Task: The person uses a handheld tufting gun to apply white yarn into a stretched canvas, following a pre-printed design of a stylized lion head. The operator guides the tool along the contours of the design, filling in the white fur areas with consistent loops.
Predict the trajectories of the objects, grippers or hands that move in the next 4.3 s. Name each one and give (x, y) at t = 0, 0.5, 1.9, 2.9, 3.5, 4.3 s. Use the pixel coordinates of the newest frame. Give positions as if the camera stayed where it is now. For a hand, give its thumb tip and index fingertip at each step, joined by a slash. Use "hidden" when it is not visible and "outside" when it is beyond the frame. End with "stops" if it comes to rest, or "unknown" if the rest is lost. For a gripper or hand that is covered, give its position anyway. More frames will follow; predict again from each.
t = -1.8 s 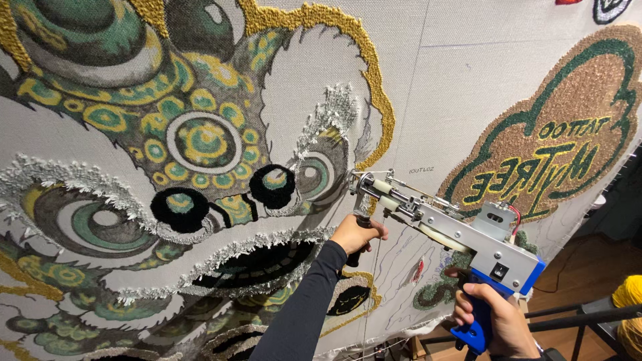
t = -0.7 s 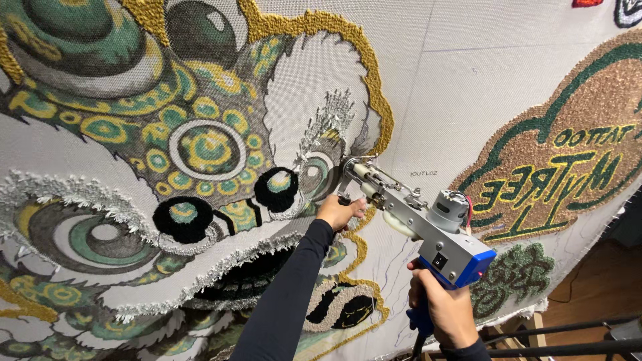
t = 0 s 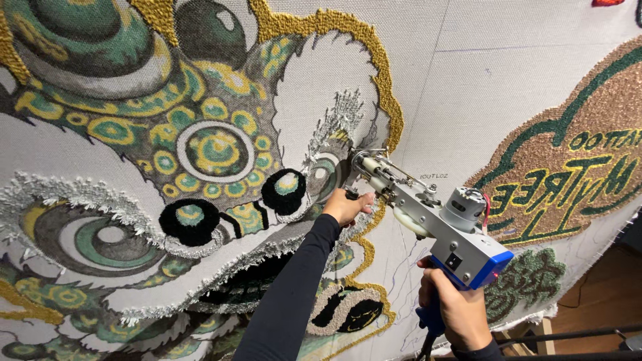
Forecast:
silver and blue tufting gun: (439, 227) (440, 219) (445, 205) (468, 189) (532, 215) (496, 226)
left hand: (372, 196)/(368, 205) (371, 187)/(369, 197) (373, 175)/(369, 191) (389, 166)/(382, 177) (435, 198)/(431, 202) (413, 210)/(409, 213)
right hand: (429, 271)/(424, 265) (432, 265)/(425, 259) (435, 255)/(432, 252) (460, 244)/(445, 237) (543, 287)/(513, 262) (504, 287)/(498, 286)

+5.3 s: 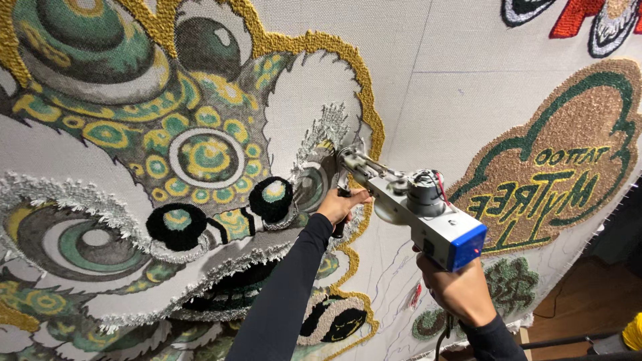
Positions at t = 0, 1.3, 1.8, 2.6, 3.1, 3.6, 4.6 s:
silver and blue tufting gun: (413, 211) (474, 256) (410, 241) (361, 254) (355, 271) (391, 262) (453, 278)
white yarn strand: (403, 289) (403, 289) (371, 320) (361, 321) (352, 321) (364, 314) (392, 298)
left hand: (366, 192)/(365, 197) (385, 259)/(388, 270) (339, 265)/(339, 270) (304, 274)/(306, 281) (296, 287)/(299, 293) (326, 284)/(328, 284) (378, 288)/(377, 293)
right hand: (420, 261)/(418, 248) (580, 298)/(494, 284) outside (496, 172)/(486, 167) (415, 243)/(411, 242) (472, 300)/(429, 292) (493, 306)/(472, 316)

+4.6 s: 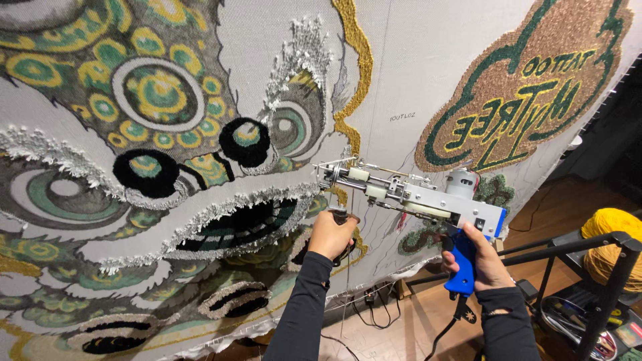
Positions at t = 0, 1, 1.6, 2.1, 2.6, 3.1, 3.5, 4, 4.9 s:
silver and blue tufting gun: (429, 203) (465, 162) (462, 157) (449, 150) (403, 145) (401, 145) (396, 138) (393, 135) (414, 114)
left hand: (355, 219)/(354, 225) (384, 159)/(377, 166) (383, 154)/(368, 164) (378, 147)/(362, 157) (351, 133)/(346, 135) (346, 127)/(342, 128) (342, 122)/(342, 122) (342, 118)/(339, 118) (346, 103)/(331, 113)
right hand: (467, 226)/(448, 237) (492, 203)/(484, 202) (481, 198)/(477, 195) (458, 188)/(451, 194) (398, 184)/(405, 188) (395, 180)/(400, 188) (391, 181)/(392, 176) (389, 177)/(392, 174) (405, 146)/(395, 162)

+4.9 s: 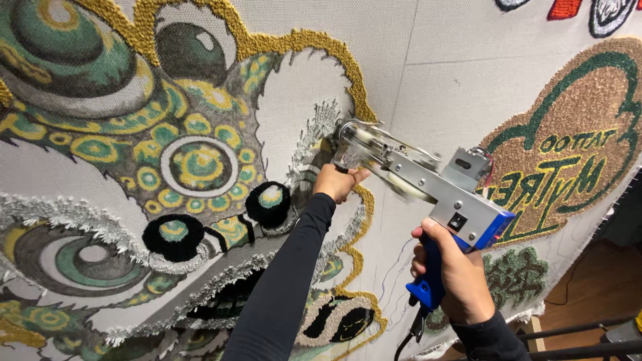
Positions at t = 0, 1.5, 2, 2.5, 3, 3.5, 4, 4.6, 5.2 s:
silver and blue tufting gun: (433, 189) (469, 219) (459, 214) (412, 203) (414, 202) (423, 198) (441, 193) (489, 209) (470, 222)
left hand: (368, 173)/(353, 180) (396, 215)/(391, 216) (392, 212)/(385, 210) (364, 192)/(361, 198) (366, 188)/(361, 194) (368, 179)/(362, 181) (375, 186)/(368, 182) (397, 203)/(393, 205) (391, 215)/(392, 220)
right hand: (428, 222)/(418, 236) (496, 262)/(469, 268) (479, 257)/(466, 265) (414, 250)/(420, 245) (417, 248)/(419, 246) (419, 240)/(422, 245) (450, 235)/(435, 242) (517, 260)/(499, 267) (493, 262)/(481, 276)

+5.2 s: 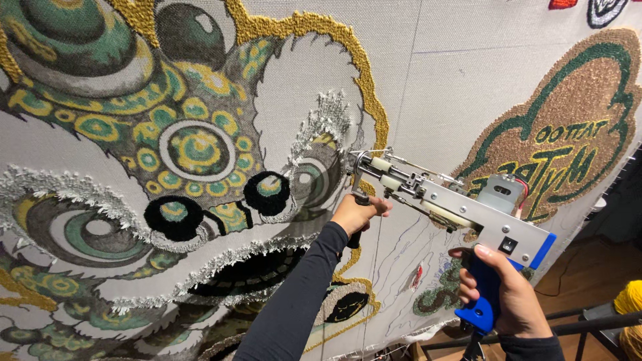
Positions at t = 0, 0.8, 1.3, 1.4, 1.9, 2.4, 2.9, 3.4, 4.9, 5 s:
silver and blue tufting gun: (463, 211) (418, 195) (422, 190) (423, 187) (437, 179) (493, 194) (472, 212) (455, 206) (472, 219) (479, 222)
left hand: (386, 202)/(387, 207) (362, 183)/(358, 186) (364, 174)/(355, 181) (365, 172)/(355, 182) (374, 168)/(370, 170) (404, 185)/(402, 188) (395, 208)/(392, 212) (386, 204)/(381, 208) (394, 203)/(394, 207) (398, 205)/(396, 210)
right hand: (483, 250)/(471, 264) (411, 231)/(411, 239) (418, 226)/(411, 237) (419, 222)/(410, 236) (437, 215)/(421, 225) (516, 244)/(488, 249) (491, 255)/(463, 259) (468, 245)/(447, 251) (492, 267)/(460, 265) (501, 270)/(466, 267)

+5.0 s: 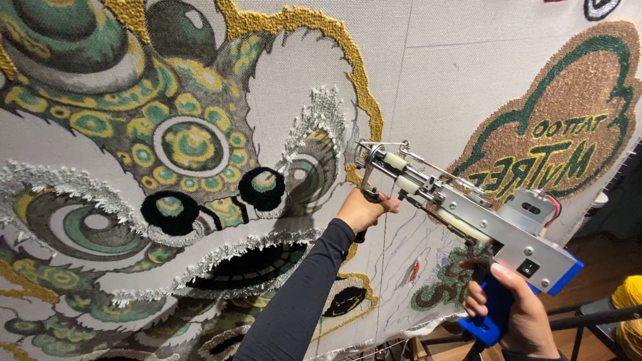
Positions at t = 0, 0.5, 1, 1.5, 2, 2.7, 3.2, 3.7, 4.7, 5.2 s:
silver and blue tufting gun: (476, 219) (462, 233) (460, 236) (472, 252) (452, 268) (437, 286) (477, 295) (493, 301) (462, 296) (440, 304)
left hand: (395, 203)/(393, 208) (385, 217)/(385, 217) (383, 226)/(380, 229) (395, 248)/(384, 249) (366, 274)/(374, 266) (363, 317)/(368, 306) (400, 323)/(404, 312) (414, 331)/(415, 314) (377, 307)/(376, 304) (355, 307)/(353, 305)
right hand: (498, 267)/(463, 265) (482, 276)/(455, 276) (479, 278)/(451, 280) (510, 290)/(474, 296) (487, 298)/(461, 305) (473, 303)/(464, 301) (519, 316)/(506, 317) (535, 322)/(520, 322) (499, 317)/(482, 315) (474, 324)/(450, 324)

